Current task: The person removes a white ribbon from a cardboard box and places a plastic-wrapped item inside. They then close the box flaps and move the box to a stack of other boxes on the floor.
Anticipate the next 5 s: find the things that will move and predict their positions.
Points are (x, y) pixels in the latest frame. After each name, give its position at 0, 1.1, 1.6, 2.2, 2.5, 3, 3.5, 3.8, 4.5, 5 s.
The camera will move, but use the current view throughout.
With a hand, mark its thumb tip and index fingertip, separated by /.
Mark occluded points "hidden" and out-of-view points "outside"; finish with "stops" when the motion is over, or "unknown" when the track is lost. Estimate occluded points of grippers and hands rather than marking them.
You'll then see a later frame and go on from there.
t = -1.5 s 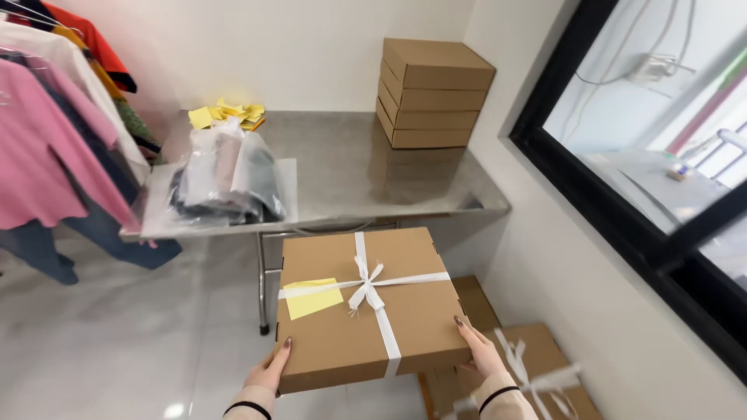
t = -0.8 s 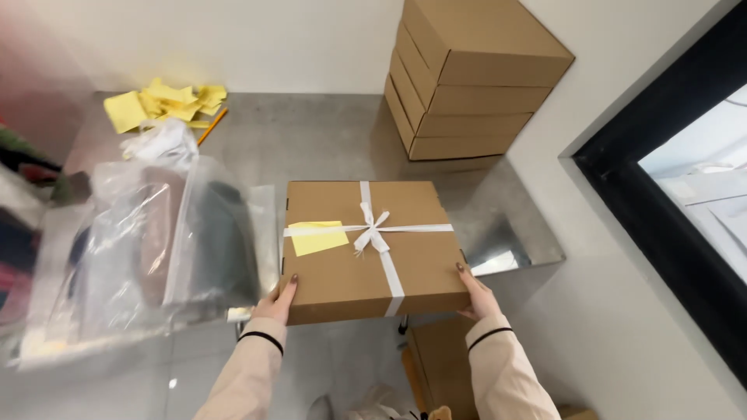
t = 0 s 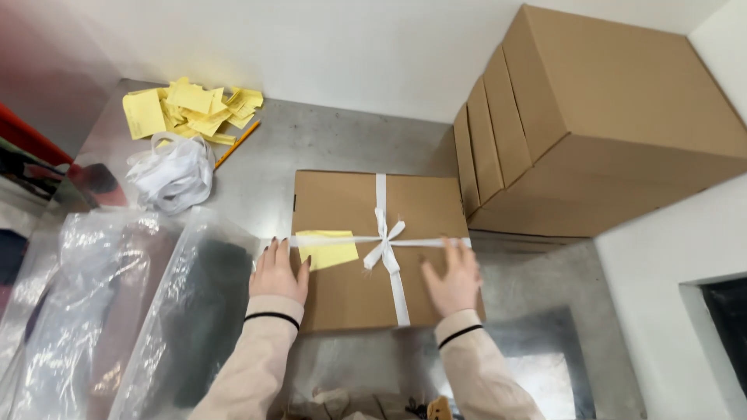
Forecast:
yellow paper note: (327, 249) (307, 161) (188, 79) (182, 84) stops
left hand: (307, 261)/(285, 244) (285, 166)/(281, 169) (185, 106)/(186, 108) (188, 97)/(186, 100) (192, 86)/(187, 102) (350, 203)/(339, 190) (383, 258)/(384, 232) (386, 258)/(386, 231) (385, 261)/(385, 231) (382, 255)/(375, 252)
right hand: (422, 263)/(441, 240) (357, 241)/(368, 218) (359, 247)/(370, 221) (360, 244)/(370, 220) (360, 244)/(369, 219) (384, 238)/(392, 216) (390, 229)/(400, 231) (398, 225)/(399, 226) (439, 152)/(439, 153) (407, 227)/(410, 225)

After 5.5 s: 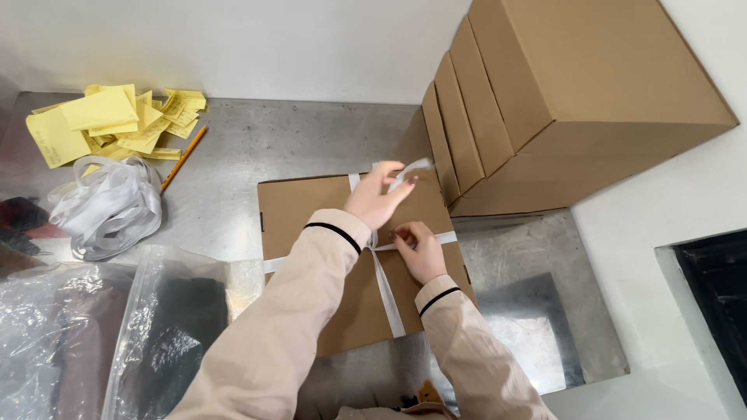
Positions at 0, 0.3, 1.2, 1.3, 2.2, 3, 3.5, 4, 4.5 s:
left hand: (414, 183)/(402, 169) (364, 240)/(351, 232) (354, 255)/(348, 252) (356, 255)/(350, 253) (356, 260)/(358, 249) (363, 259)/(364, 257) stops
right hand: (395, 240)/(397, 232) (380, 251)/(384, 244) (373, 257)/(380, 255) (372, 259)/(380, 257) (373, 260)/(379, 259) (373, 261)/(378, 260) (376, 254)/(376, 255) (374, 256)/(375, 258) (385, 253)/(391, 231)

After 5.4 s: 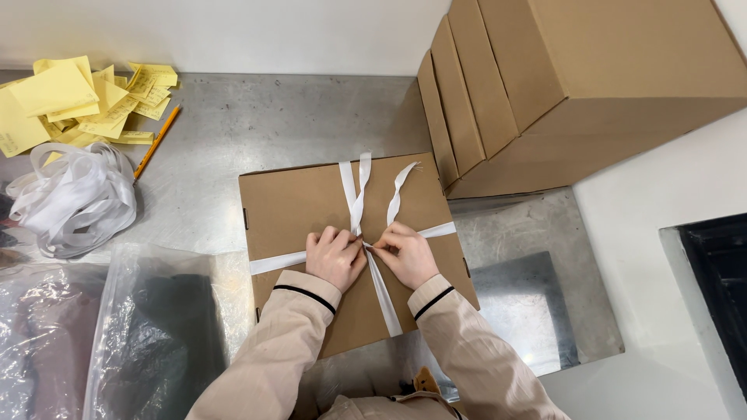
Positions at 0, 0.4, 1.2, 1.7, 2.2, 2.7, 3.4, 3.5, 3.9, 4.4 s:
right hand: (376, 251)/(376, 249) (376, 251)/(377, 256) (376, 248)/(374, 234) (372, 254)/(370, 249) stops

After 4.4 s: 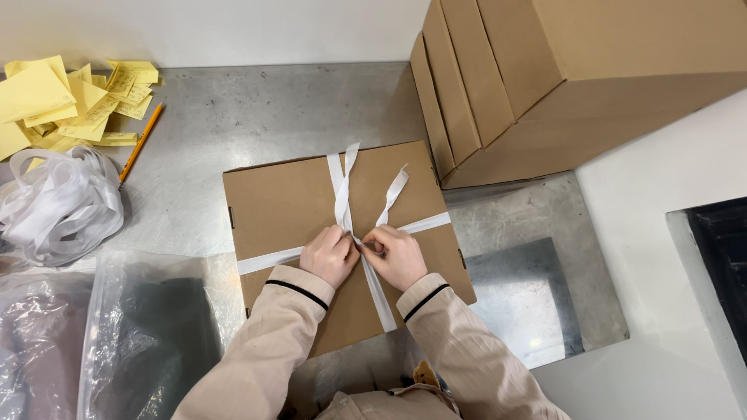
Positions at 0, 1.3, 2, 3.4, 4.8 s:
left hand: (347, 239)/(348, 243) (354, 251)/(348, 241) (353, 254)/(347, 242) (349, 250)/(346, 242) (348, 250)/(346, 247)

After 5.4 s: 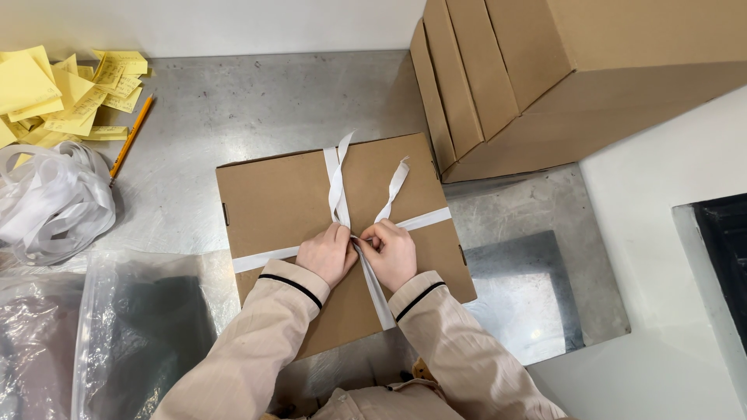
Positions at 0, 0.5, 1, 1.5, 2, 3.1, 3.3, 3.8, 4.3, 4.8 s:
white ribbon: (354, 239) (355, 239) (356, 241) (356, 241) (354, 240) (356, 238) (362, 233) (376, 229) (370, 228) (381, 232)
left hand: (347, 244)/(343, 242) (348, 244)/(342, 242) (348, 243)/(343, 243) (347, 244)/(343, 242) (349, 245)/(344, 243) (350, 244)/(345, 242) (347, 242)/(342, 240) (348, 241)/(342, 239) (358, 241)/(351, 230) (367, 247)/(364, 240)
right hand: (360, 242)/(363, 241) (364, 241)/(363, 235) (365, 238)/(361, 236) (363, 239)/(360, 238) (362, 242)/(364, 245) (365, 241)/(361, 240) (376, 237)/(373, 234) (409, 236)/(407, 228) (384, 235)/(382, 232) (389, 232)/(392, 239)

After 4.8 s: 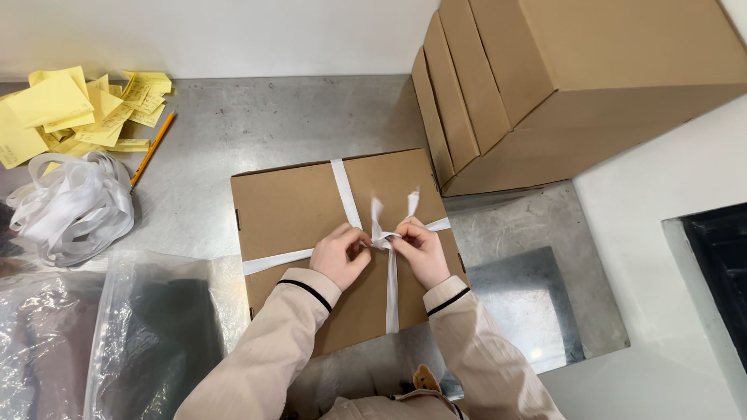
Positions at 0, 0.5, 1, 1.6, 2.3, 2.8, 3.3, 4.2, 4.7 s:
white ribbon: (382, 238) (392, 240) (367, 241) (366, 250) (348, 197) (384, 58) (367, 122) (339, 140) (370, 90)
left hand: (369, 252)/(366, 245) (366, 283)/(352, 279) (387, 368)/(395, 349) (351, 264)/(336, 244) (306, 194)/(301, 236) (359, 83)/(373, 145) (440, 193)/(441, 157) (373, 84)/(369, 154) (416, 234)/(418, 176)
right hand: (389, 238)/(392, 244) (429, 200)/(425, 195) (392, 236)/(397, 213) (393, 253)/(400, 249) (402, 225)/(401, 230) (434, 146)/(412, 170) (348, 37)/(346, 111) (323, 201)/(344, 236) (359, 60)/(406, 161)

